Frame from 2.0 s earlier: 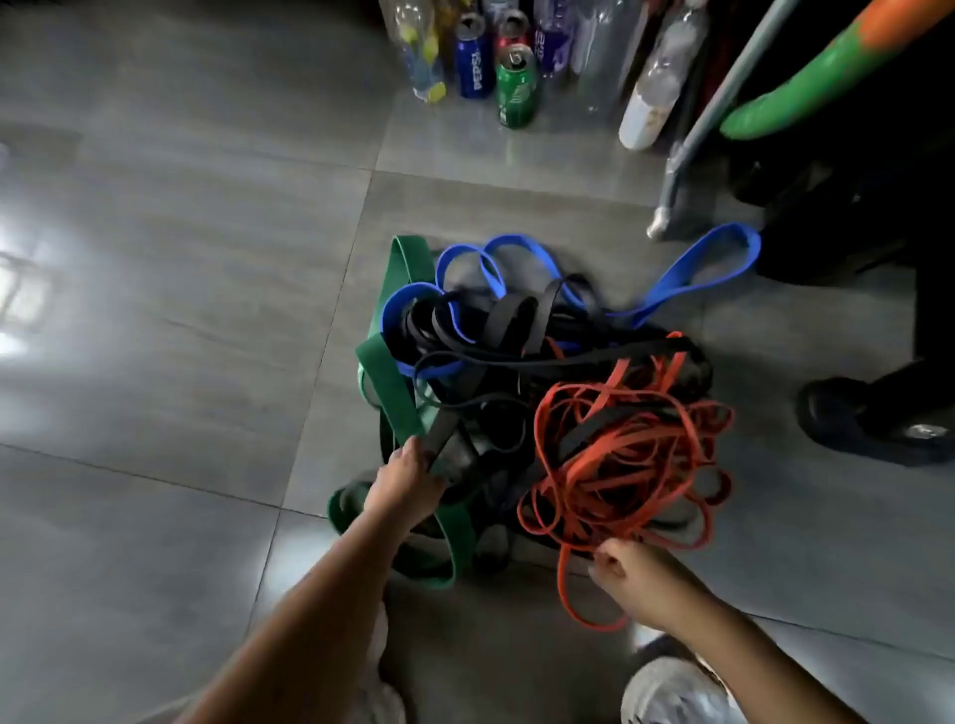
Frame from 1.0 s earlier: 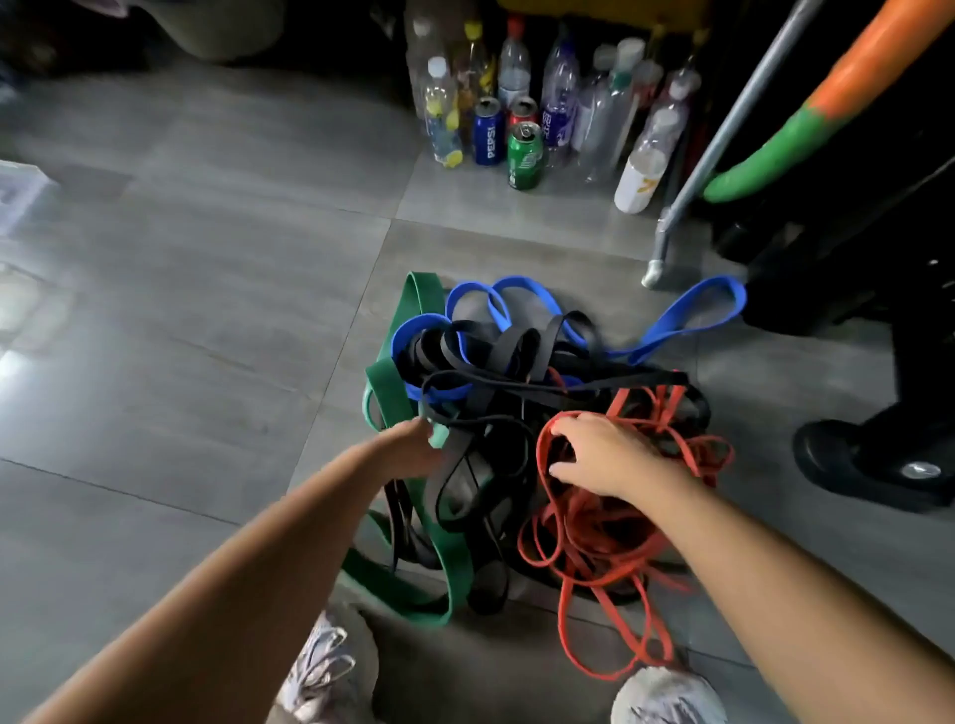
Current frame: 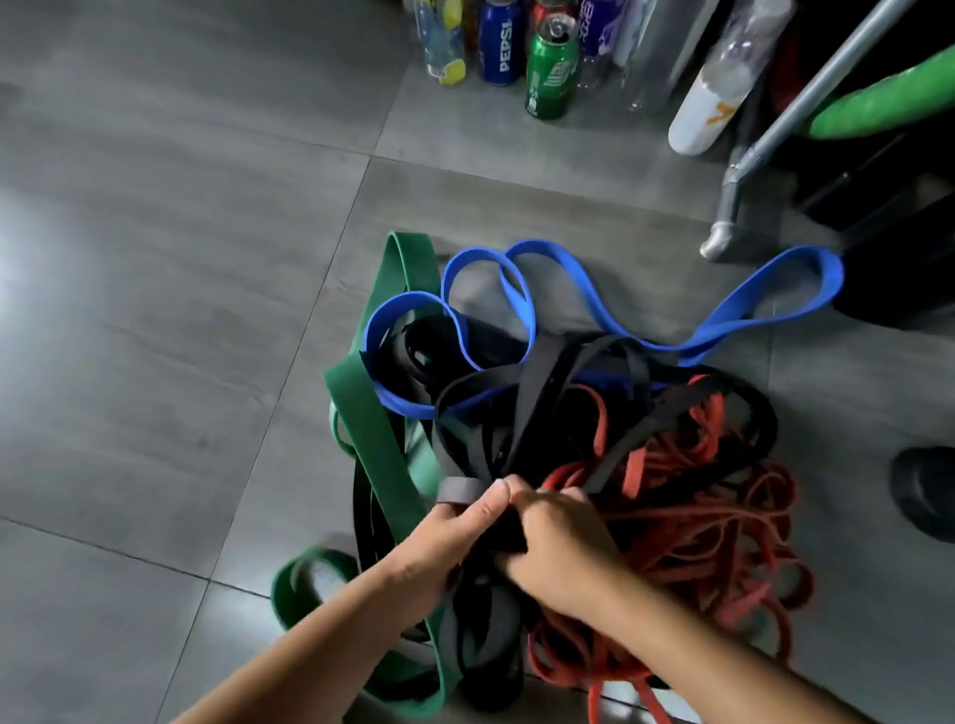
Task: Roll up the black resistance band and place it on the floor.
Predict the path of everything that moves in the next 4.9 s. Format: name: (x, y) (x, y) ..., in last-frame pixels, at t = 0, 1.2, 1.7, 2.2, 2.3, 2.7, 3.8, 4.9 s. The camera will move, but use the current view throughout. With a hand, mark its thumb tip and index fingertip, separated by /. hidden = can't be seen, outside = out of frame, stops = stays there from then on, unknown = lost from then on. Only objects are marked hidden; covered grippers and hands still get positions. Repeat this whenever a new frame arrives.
bunch of black resistance bands: (500, 463) (496, 436) (524, 542) hidden hidden hidden hidden hidden
left hand: (513, 489)/(524, 512) (509, 452)/(498, 459) (575, 506)/(597, 533) unknown
right hand: (487, 537)/(488, 480) (495, 476)/(500, 490) (568, 551)/(631, 613) unknown

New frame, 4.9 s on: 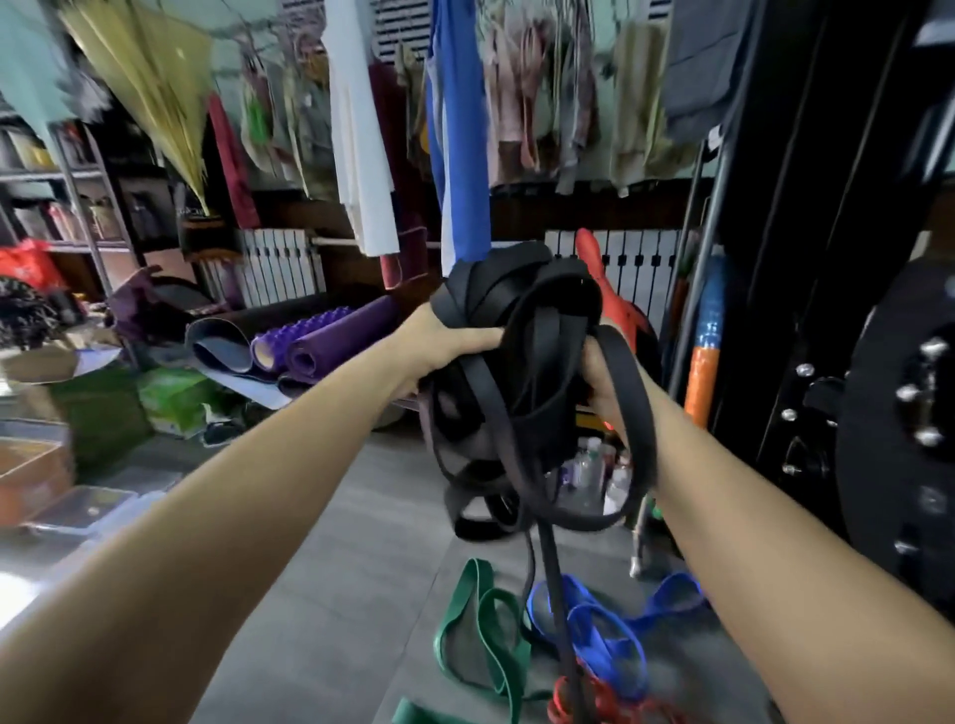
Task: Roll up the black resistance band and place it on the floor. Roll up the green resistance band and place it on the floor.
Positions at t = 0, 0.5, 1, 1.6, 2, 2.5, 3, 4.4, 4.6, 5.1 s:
bunch of black resistance bands: hidden hidden (348, 423) (348, 673) (336, 667) (325, 684) stops
bunch of red resistance bands: (597, 705) (597, 705) (597, 705) (597, 705) (597, 705) (585, 716) (559, 679) outside outside outside

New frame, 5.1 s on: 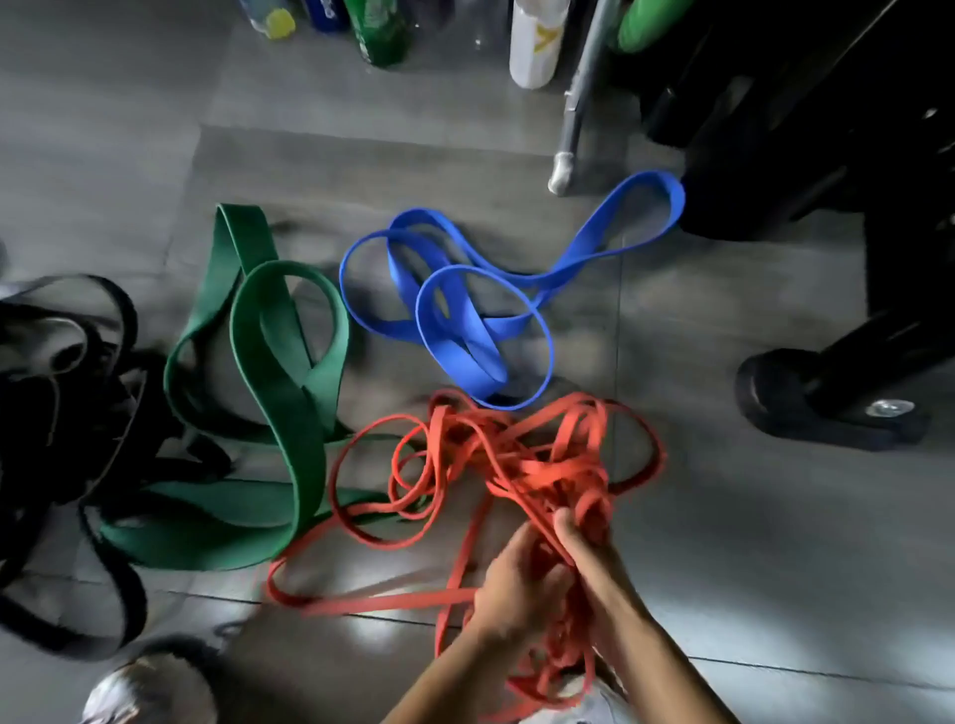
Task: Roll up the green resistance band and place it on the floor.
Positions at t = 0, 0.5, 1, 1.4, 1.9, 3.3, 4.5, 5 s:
green resistance band: (269, 403) (269, 403) (269, 403) (269, 403) (269, 403) (306, 401) (309, 275) (308, 272)
bunch of red resistance bands: (530, 508) (567, 517) (732, 499) (651, 477) (675, 479) (613, 476) stops
blue resistance band: (477, 299) (477, 299) (477, 299) (477, 299) (477, 299) (481, 307) (460, 224) (455, 218)
left hand: (570, 575)/(565, 542) (524, 559)/(510, 511) (610, 501)/(601, 480) (463, 493)/(467, 505) (697, 547)/(700, 523) (314, 530)/(295, 423) (304, 274)/(248, 252) (393, 370)/(397, 301)
right hand: (538, 511)/(551, 510) (594, 531)/(593, 510) (712, 500)/(748, 479) (566, 522)/(618, 470) (689, 469)/(752, 423) (489, 354)/(512, 300) (453, 300)/(504, 235) (416, 361)/(421, 317)

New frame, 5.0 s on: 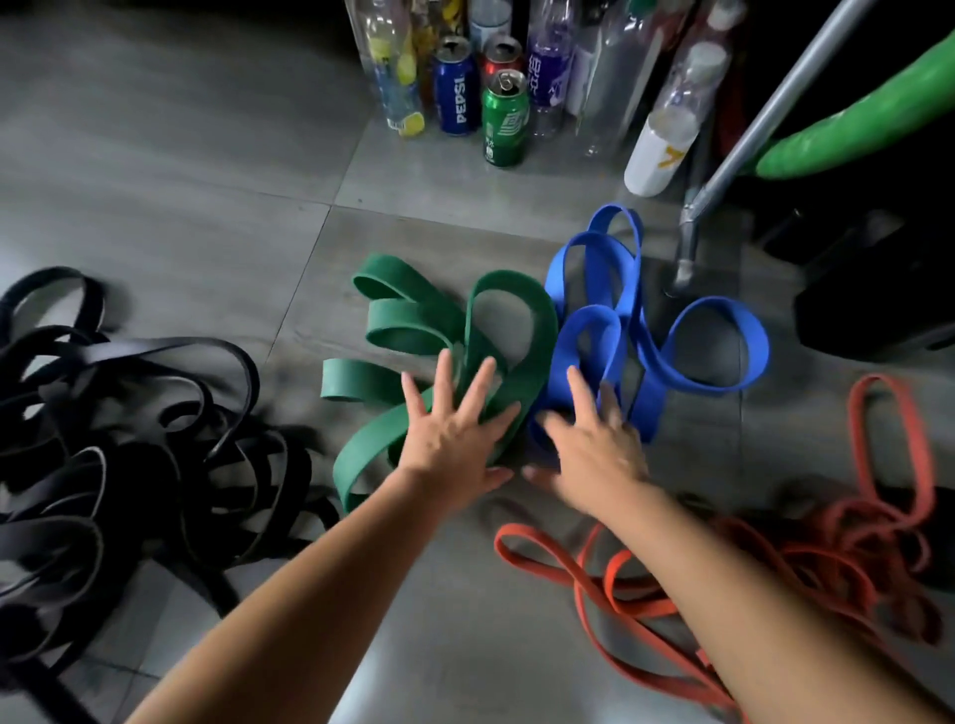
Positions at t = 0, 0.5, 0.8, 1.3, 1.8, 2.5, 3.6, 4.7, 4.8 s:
green resistance band: (433, 358) (439, 352) (428, 369) (435, 374) (384, 503) hidden hidden hidden hidden
blue resistance band: (624, 331) (636, 336) (630, 350) stops
left hand: (513, 469)/(522, 396) (459, 432)/(458, 396) (442, 439)/(443, 398) (474, 414)/(470, 404) (518, 549)/(486, 521) unknown
right hand: (535, 461)/(540, 413) (667, 436)/(682, 411) (603, 506)/(607, 437) (549, 536)/(552, 511) (513, 591)/(551, 497) unknown

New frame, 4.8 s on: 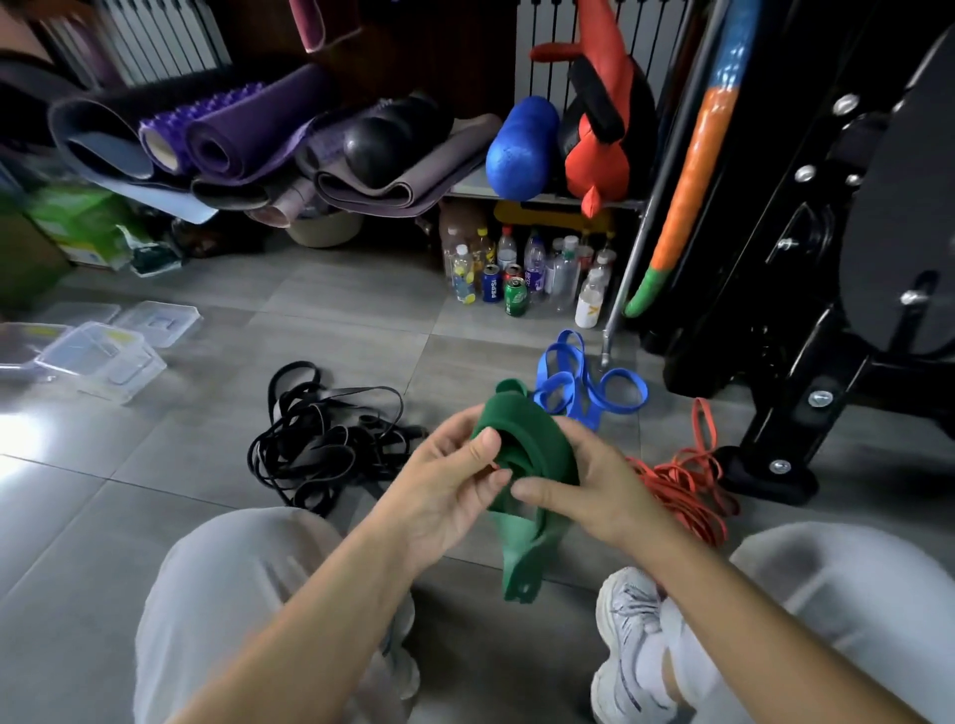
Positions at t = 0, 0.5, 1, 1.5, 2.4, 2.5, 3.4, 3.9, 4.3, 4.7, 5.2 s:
green resistance band: (528, 466) (531, 525) (512, 541) (541, 533) (525, 514) (522, 499) (535, 500) (512, 480) (513, 458) (512, 437) (493, 227)
left hand: (508, 445)/(518, 414) (530, 583)/(520, 498) (526, 598)/(515, 522) (534, 576)/(528, 504) (541, 552)/(535, 483) (533, 527)/(519, 457) (522, 522)/(539, 469) (500, 498)/(502, 433) (500, 480)/(489, 392) (519, 449)/(526, 389) (467, 218)/(475, 174)
right hand: (511, 493)/(514, 440) (519, 568)/(532, 536) (513, 604)/(518, 525) (552, 568)/(533, 503) (532, 583)/(533, 500) (536, 568)/(537, 492) (523, 551)/(534, 463) (510, 547)/(514, 469) (523, 495)/(517, 447) (518, 488)/(526, 406) (543, 272)/(546, 226)

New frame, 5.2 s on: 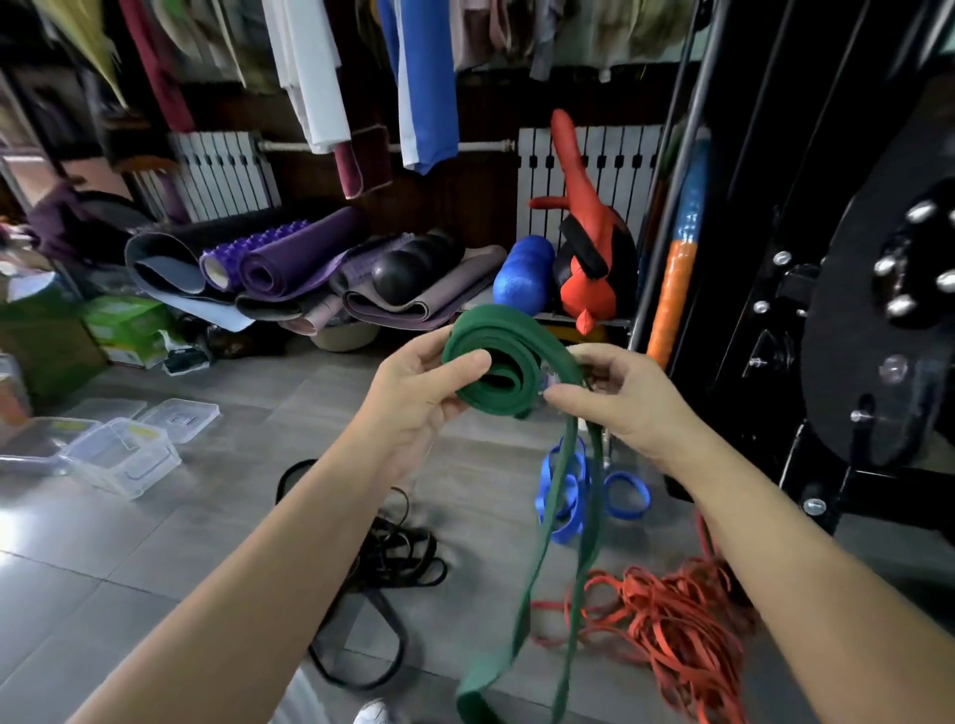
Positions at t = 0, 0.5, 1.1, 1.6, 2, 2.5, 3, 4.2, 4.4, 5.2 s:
green resistance band: (504, 366) (529, 418) (531, 547) (527, 542) (528, 520) (527, 616) (546, 566) (521, 552) (521, 569) (534, 593)
left hand: (487, 362)/(492, 330) (518, 425)/(522, 396) (513, 580)/(520, 493) (524, 574)/(519, 504) (538, 547)/(519, 486) (522, 641)/(511, 578) (542, 600)/(533, 535) (528, 579)/(505, 518) (524, 587)/(511, 535) (544, 611)/(557, 512)
right hand: (543, 398)/(544, 365) (531, 464)/(545, 416) (530, 584)/(531, 536) (546, 616)/(537, 536) (551, 564)/(549, 503) (527, 651)/(525, 586) (575, 621)/(570, 551) (554, 612)/(546, 547) (553, 619)/(550, 553) (554, 623)/(544, 545)

